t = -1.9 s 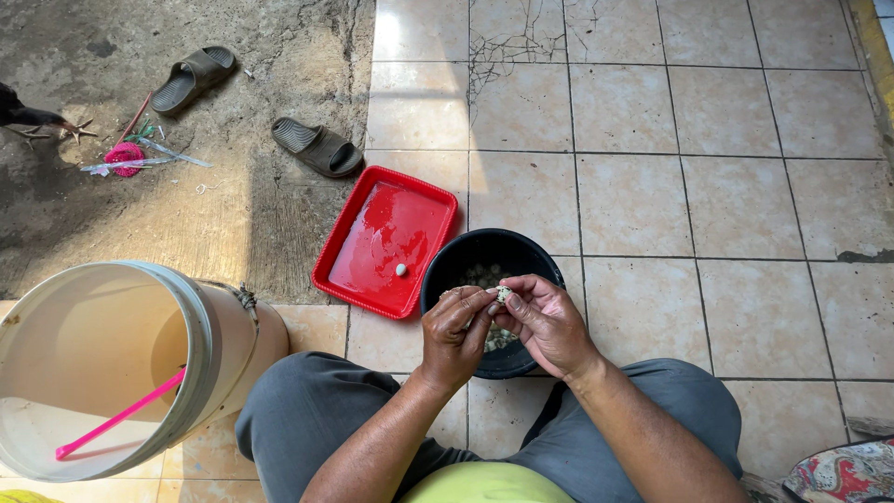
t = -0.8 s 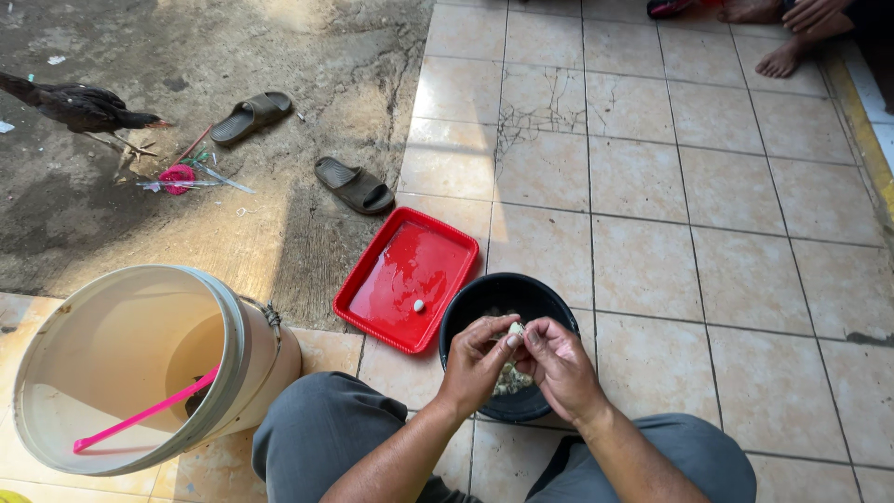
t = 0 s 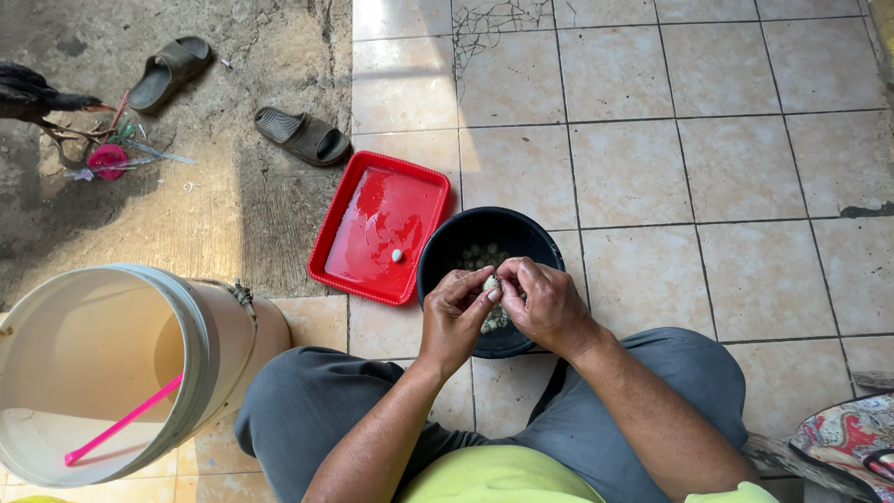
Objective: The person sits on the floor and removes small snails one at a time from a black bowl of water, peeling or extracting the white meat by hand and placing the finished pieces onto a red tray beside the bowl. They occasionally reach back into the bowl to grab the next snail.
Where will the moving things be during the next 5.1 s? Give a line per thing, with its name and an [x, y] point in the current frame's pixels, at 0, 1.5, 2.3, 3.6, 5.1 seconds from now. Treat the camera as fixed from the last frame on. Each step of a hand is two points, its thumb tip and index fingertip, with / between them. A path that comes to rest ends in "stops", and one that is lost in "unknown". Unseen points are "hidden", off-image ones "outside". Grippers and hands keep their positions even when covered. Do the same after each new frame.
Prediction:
right hand: [501, 283]/[506, 272] [514, 278]/[508, 267] [517, 279]/[514, 268] [525, 276]/[510, 268] [505, 270]/[499, 267]

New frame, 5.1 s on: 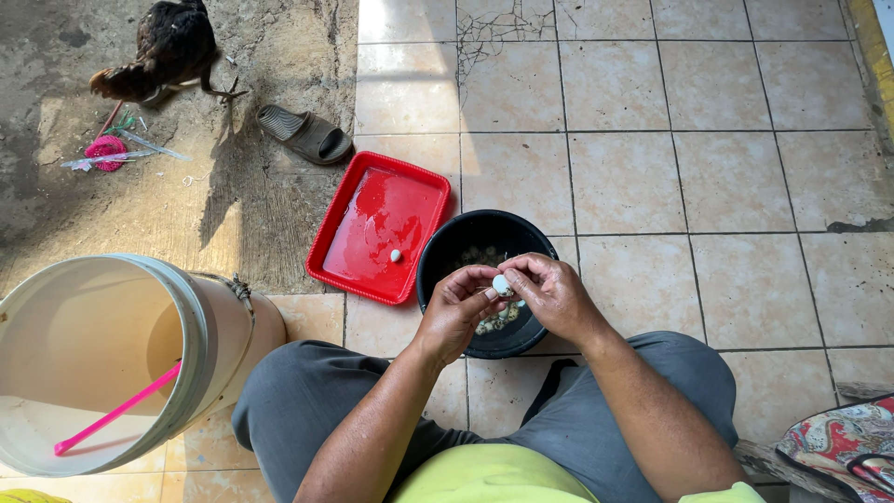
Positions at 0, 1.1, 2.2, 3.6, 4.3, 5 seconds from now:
left hand: [494, 289]/[499, 273] [492, 288]/[488, 274] [485, 283]/[478, 272] [503, 299]/[497, 286] [487, 286]/[496, 271] [483, 285]/[483, 277]
right hand: [508, 272]/[501, 270] [506, 271]/[500, 264] [506, 279]/[507, 270] [512, 286]/[509, 272] [518, 294]/[509, 283] [498, 290]/[495, 276]

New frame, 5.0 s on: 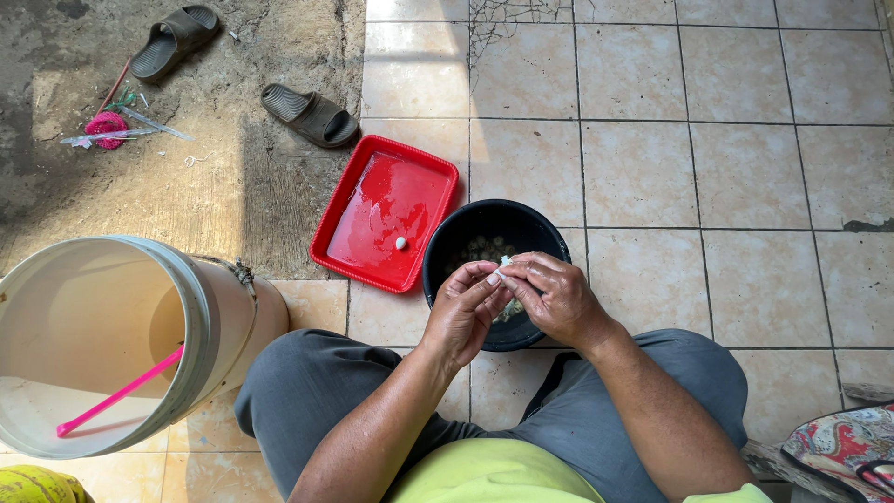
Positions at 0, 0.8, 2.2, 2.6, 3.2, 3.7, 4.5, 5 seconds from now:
small quail egg (snail-like, white inside): [499, 275] [485, 263] [355, 265] stops
left hand: [492, 276]/[491, 268] [469, 260]/[484, 251] [487, 289]/[484, 276] [495, 302]/[498, 290] [498, 296]/[497, 283] [505, 285]/[502, 275] [506, 287]/[505, 277] [494, 257]/[492, 239]
right hand: [507, 282]/[505, 268] [525, 251]/[523, 245] [508, 310]/[506, 306] [493, 312]/[493, 301] [471, 275]/[477, 256] [451, 295]/[439, 276] [492, 264]/[471, 248] [505, 256]/[496, 247]

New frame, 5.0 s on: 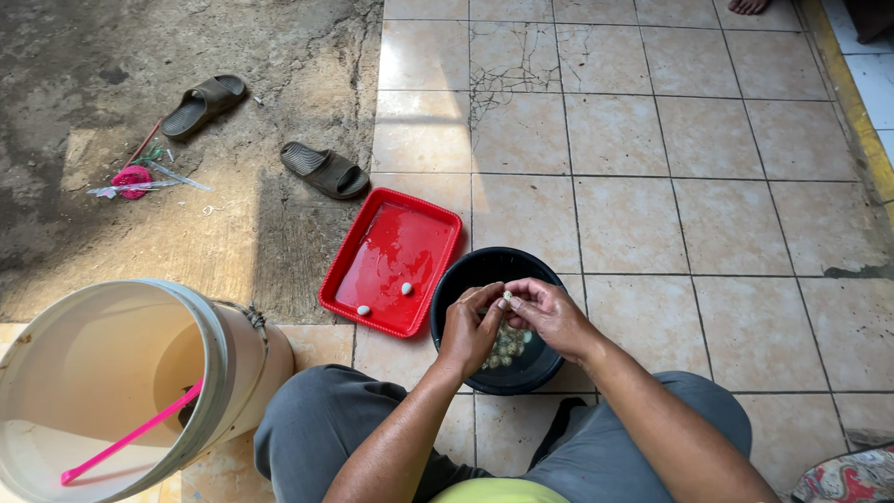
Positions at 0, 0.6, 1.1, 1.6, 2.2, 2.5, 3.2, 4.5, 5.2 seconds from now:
small quail egg (snail-like, white inside): [506, 299] [517, 318] [509, 320] [518, 331] [522, 332] [521, 329] [523, 334] [510, 315] [519, 324]
left hand: [501, 302]/[499, 285] [519, 331]/[515, 309] [500, 324]/[511, 307] [514, 334]/[520, 324] [515, 337]/[522, 326] [515, 333]/[524, 323] [518, 341]/[525, 326] [504, 324]/[508, 305] [519, 335]/[516, 318]
right hand: [511, 301]/[502, 293] [527, 321]/[527, 307] [544, 310]/[536, 304] [533, 333]/[522, 318] [531, 333]/[527, 315] [536, 329]/[532, 313] [535, 328]/[533, 318] [531, 316]/[524, 307] [530, 322]/[527, 310]

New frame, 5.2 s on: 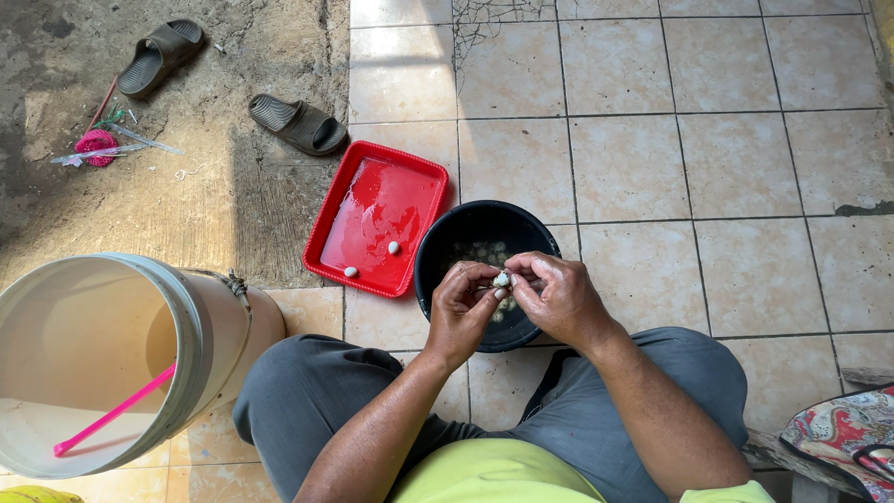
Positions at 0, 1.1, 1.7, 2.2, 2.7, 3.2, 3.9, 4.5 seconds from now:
left hand: [502, 291]/[499, 273] [496, 285]/[506, 268] [494, 282]/[501, 264] [492, 284]/[503, 271] [496, 283]/[493, 267] [503, 290]/[499, 273] [490, 276]/[490, 265] [482, 272]/[491, 258]

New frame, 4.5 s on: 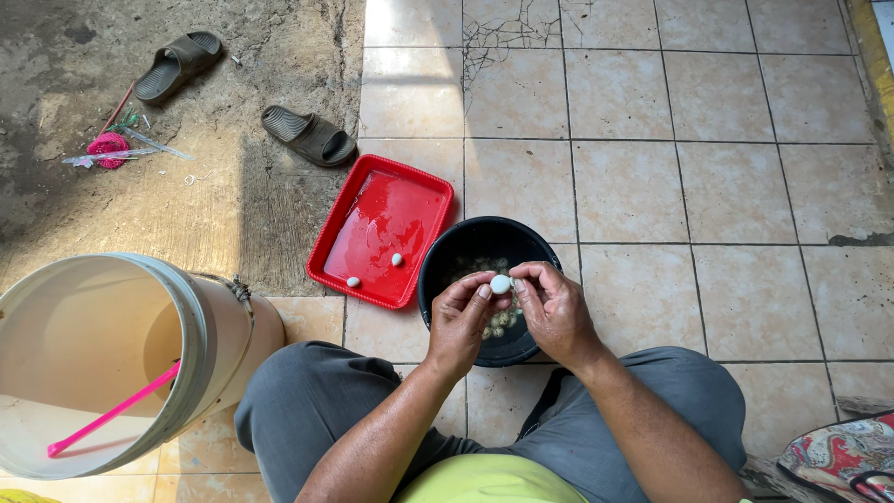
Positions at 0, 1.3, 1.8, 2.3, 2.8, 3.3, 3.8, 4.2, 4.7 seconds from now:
left hand: [487, 288]/[497, 274] [494, 290]/[504, 279] [502, 296]/[504, 286] [498, 297]/[505, 280] [495, 296]/[493, 272] [504, 301]/[499, 287] [500, 299]/[498, 284] [504, 306]/[504, 290] [480, 288]/[484, 272]
right hand: [517, 284]/[513, 275] [509, 290]/[506, 280] [513, 283]/[509, 269] [518, 279]/[517, 264] [539, 270]/[529, 262] [508, 290]/[504, 278] [511, 294]/[505, 283] [516, 296]/[513, 287] [526, 284]/[513, 277]

